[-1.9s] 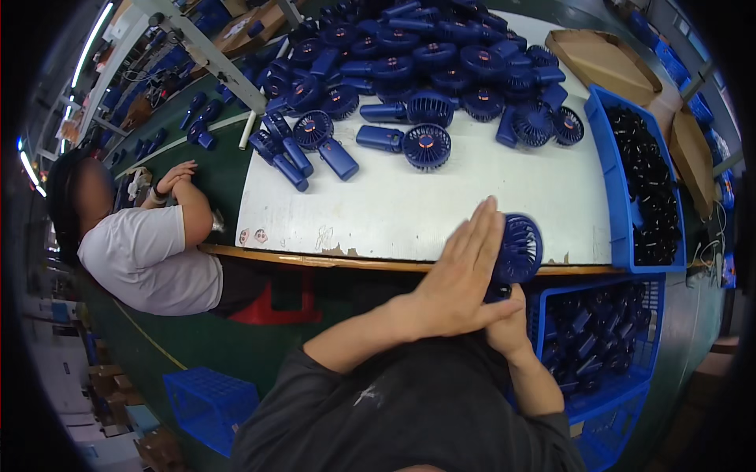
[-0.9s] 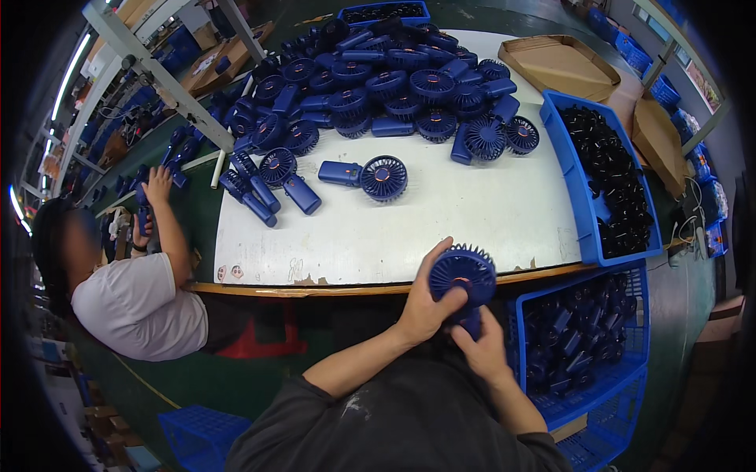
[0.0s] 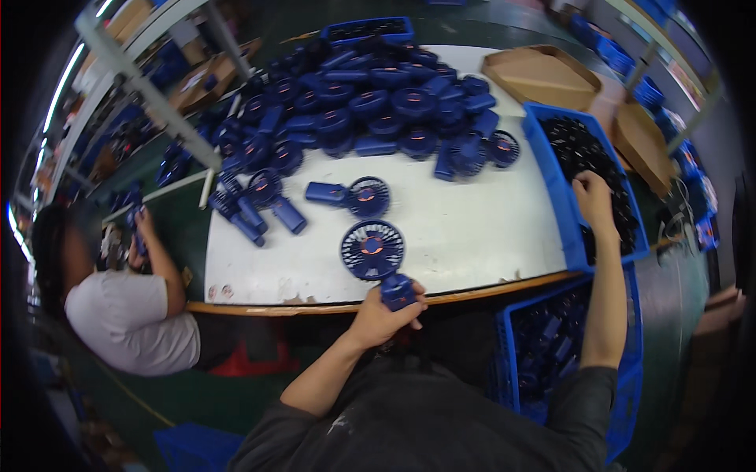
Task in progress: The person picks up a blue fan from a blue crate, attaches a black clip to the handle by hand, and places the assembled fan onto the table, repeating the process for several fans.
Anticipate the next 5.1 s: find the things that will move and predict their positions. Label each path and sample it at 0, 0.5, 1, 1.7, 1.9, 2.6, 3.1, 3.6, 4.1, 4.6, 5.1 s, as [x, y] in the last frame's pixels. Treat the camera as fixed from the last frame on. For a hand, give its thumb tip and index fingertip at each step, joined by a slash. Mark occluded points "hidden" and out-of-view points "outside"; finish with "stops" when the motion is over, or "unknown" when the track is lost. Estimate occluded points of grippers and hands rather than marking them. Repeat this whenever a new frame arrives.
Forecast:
blue handheld fan: [380, 263] [378, 262] [389, 275] [401, 274] [473, 291] hidden hidden hidden hidden hidden hidden
blue handheld fan: [354, 196] [354, 196] [354, 196] [354, 196] [354, 196] [405, 245] [429, 265] [390, 261] [366, 253] [374, 276] [495, 293]
black plastic clip: hidden [429, 282] [406, 284] hidden hidden hidden hidden hidden hidden hidden hidden
black plastic clip: hidden hidden hidden hidden hidden hidden hidden hidden [432, 282] [391, 288] hidden
left hand: [421, 306]/[421, 290] [419, 300]/[417, 282] [421, 315]/[422, 304] [394, 277]/[421, 276] [475, 312]/[443, 232] [418, 272]/[402, 237] [417, 272]/[462, 272] [420, 318]/[423, 295] [416, 280]/[414, 265] [382, 279]/[419, 295] [412, 263]/[371, 205]
right hand: [577, 181]/[578, 182] [429, 298]/[432, 285] [419, 296]/[419, 283] [409, 322]/[415, 276] [441, 338]/[446, 311] [510, 335]/[518, 318] [419, 315]/[435, 296] [610, 195]/[609, 187] [440, 288]/[425, 268] [405, 297]/[391, 271] [468, 330]/[473, 300]

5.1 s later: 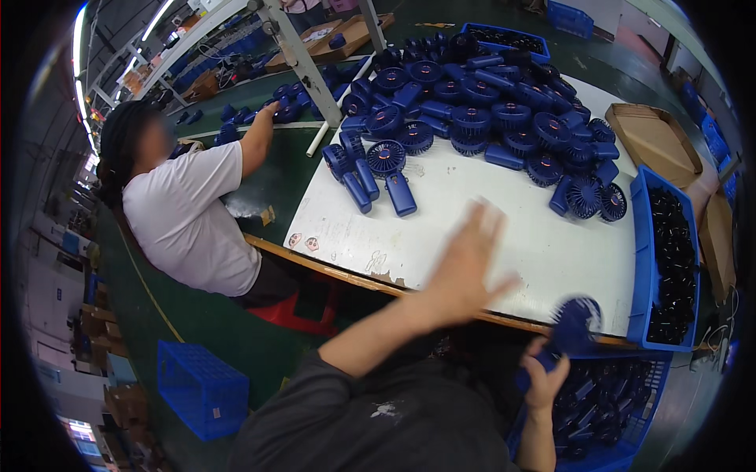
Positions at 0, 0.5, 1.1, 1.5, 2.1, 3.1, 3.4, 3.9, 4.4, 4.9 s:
blue handheld fan: [391, 171] [386, 168] [524, 299] [511, 301] [532, 292] [502, 270] [499, 274] [502, 279] [492, 283] [486, 286]
black plastic clip: hidden hidden hidden hidden hidden hidden hidden [583, 294] [553, 313] [552, 316]
left hand: [514, 282]/[496, 214] [414, 200]/[405, 178] [497, 311]/[495, 275] [488, 282]/[494, 261] [524, 333]/[546, 315] [510, 327]/[515, 313] [511, 321]/[517, 310] [484, 310]/[508, 305] [440, 307]/[481, 324] [430, 311]/[482, 325]
right hand: [528, 362]/[543, 336] [564, 416]/[587, 411] [481, 341]/[496, 316] [494, 343]/[490, 332] [556, 328]/[562, 316] [667, 280]/[668, 279] [662, 271]/[671, 275] [588, 290]/[579, 306] [565, 303]/[550, 321] [562, 308]/[549, 324]

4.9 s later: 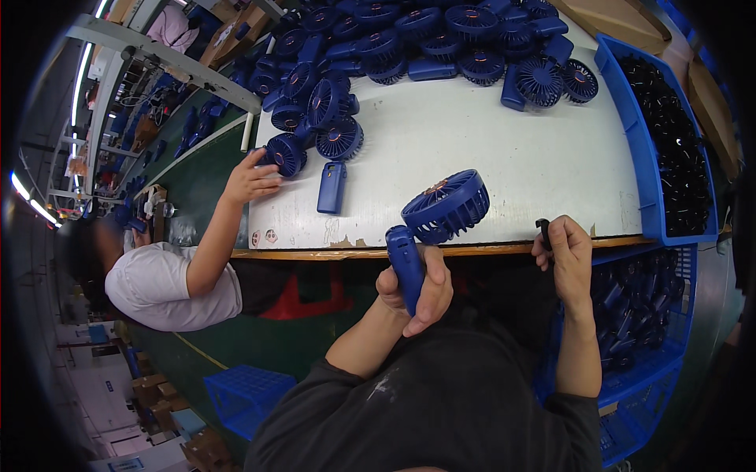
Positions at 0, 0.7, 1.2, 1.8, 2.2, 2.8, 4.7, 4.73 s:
blue handheld fan: [430, 227] [433, 209] [434, 212] [468, 230] [470, 228] [508, 239] hidden hidden
blue handheld fan: [337, 157] [337, 157] [337, 157] [337, 157] [337, 157] [337, 157] [455, 249] [461, 253]
black plastic clip: [543, 231] [526, 238] [490, 247] [465, 241] [471, 237] hidden hidden hidden
left hand: [374, 275]/[440, 275] [479, 253]/[480, 227] [484, 257]/[482, 235] [473, 253]/[499, 261] [459, 243]/[502, 260] [521, 290]/[498, 218] [466, 219]/[484, 221] [470, 220]/[494, 226]
right hand: [553, 220]/[544, 241] [530, 234]/[526, 244] [493, 259]/[500, 254] [485, 253]/[476, 225] [488, 249]/[481, 222] [486, 283]/[498, 242] [465, 309]/[483, 287] [469, 308]/[486, 286]

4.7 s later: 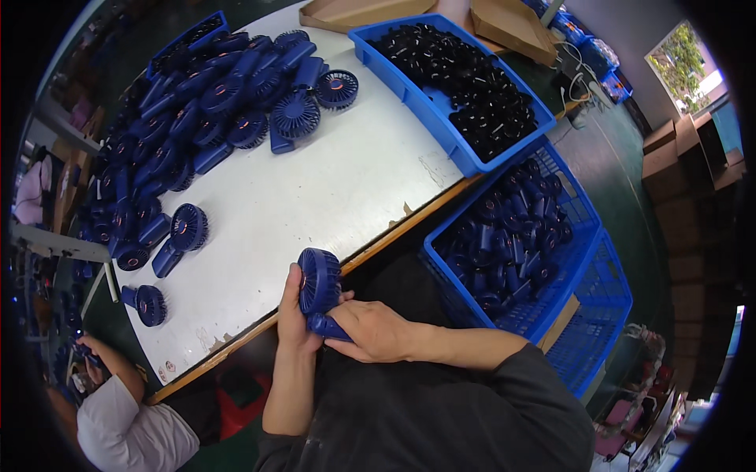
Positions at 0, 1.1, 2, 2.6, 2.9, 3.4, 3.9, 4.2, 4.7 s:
blue handheld fan: [320, 294] [263, 266] [270, 282] [288, 265] [287, 265] [500, 239] [562, 259] hidden hidden
blue handheld fan: [183, 236] [183, 236] [183, 236] [183, 236] [183, 236] [183, 236] [179, 238] [184, 233] [280, 288]
black plastic clip: hidden [340, 241] [276, 289] [316, 270] [309, 269] hidden hidden hidden hidden
left hand: [285, 271]/[317, 261] [323, 278]/[321, 264] [280, 296]/[318, 283] [299, 265]/[325, 255] [300, 267]/[323, 254] [194, 260]/[179, 234] [174, 262]/[161, 240] [181, 259]/[166, 241] [281, 302]/[270, 270]
right hand: [332, 340]/[334, 314] [365, 222]/[341, 217] [301, 293]/[270, 276] [324, 301]/[310, 249] [321, 302]/[310, 247] [472, 266]/[475, 255] [553, 268]/[562, 274] [518, 251]/[520, 245] [322, 336]/[314, 300]

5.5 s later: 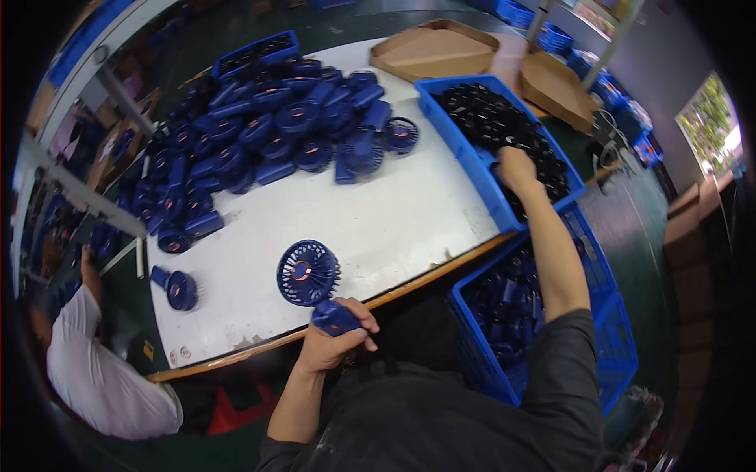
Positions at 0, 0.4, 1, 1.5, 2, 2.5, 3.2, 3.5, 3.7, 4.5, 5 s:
blue handheld fan: [317, 286] [323, 283] [331, 290] [355, 285] hidden hidden hidden hidden hidden hidden hidden
blue handheld fan: [176, 288] [176, 288] [176, 288] [176, 288] [178, 279] [367, 351] [356, 291] [334, 292] [327, 292] [314, 286] [297, 289]
black plastic clip: hidden [370, 302] [330, 301] hidden hidden hidden hidden hidden hidden hidden hidden
black plastic clip: hidden hidden hidden hidden hidden hidden hidden hidden hidden [509, 143] [354, 303]
left hand: [367, 332]/[366, 314] [367, 304]/[358, 291] [352, 319]/[367, 311] [371, 306]/[364, 285] [201, 281]/[167, 272] [339, 382]/[359, 321] [355, 328]/[387, 288] [370, 339]/[369, 316] [366, 335]/[364, 315] [361, 318]/[359, 305] [349, 307]/[337, 293]
right hand: [510, 165]/[509, 160] [375, 306]/[370, 291] [352, 305]/[335, 289] [361, 326]/[358, 289] [528, 344]/[539, 335] [432, 308]/[409, 304] [400, 325]/[400, 307] [496, 159]/[494, 148] [489, 161]/[486, 154] [514, 149]/[508, 138] [363, 313]/[359, 301]

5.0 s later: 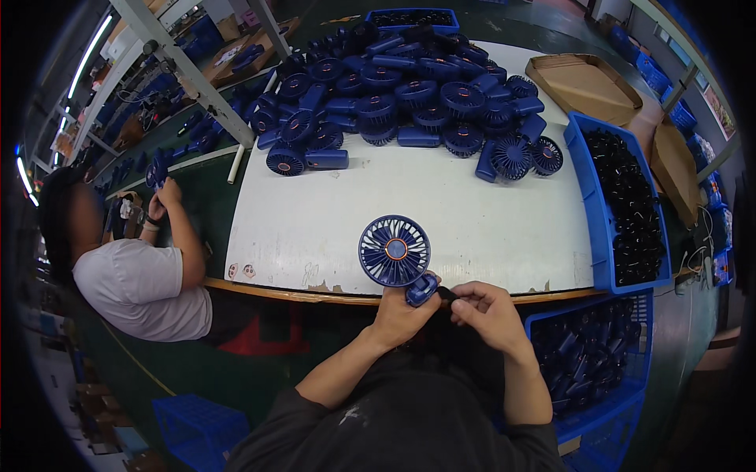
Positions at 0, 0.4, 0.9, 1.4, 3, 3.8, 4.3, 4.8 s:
blue handheld fan: [400, 260] [424, 273] [485, 286] [575, 372] hidden hidden hidden hidden
blue handheld fan: [300, 159] [300, 159] [300, 159] [305, 161] [404, 259] [457, 289] [508, 347] [572, 413]
black plastic clip: [448, 294] [426, 285] hidden hidden hidden hidden hidden hidden
black plastic clip: hidden hidden hidden hidden [565, 218] [459, 306] hidden hidden
left hand: [439, 295]/[434, 278] [429, 298]/[453, 304] [463, 275]/[422, 204] [291, 167]/[279, 159] [450, 304]/[451, 279] [420, 287]/[448, 289] [509, 388]/[525, 317] [451, 334]/[452, 303]
right hand: [452, 307]/[452, 294] [441, 300]/[435, 275] [465, 327]/[471, 297] [564, 387]/[579, 381] [574, 235]/[573, 226] [442, 331]/[451, 307] [478, 374]/[485, 354] [558, 416]/[561, 417]

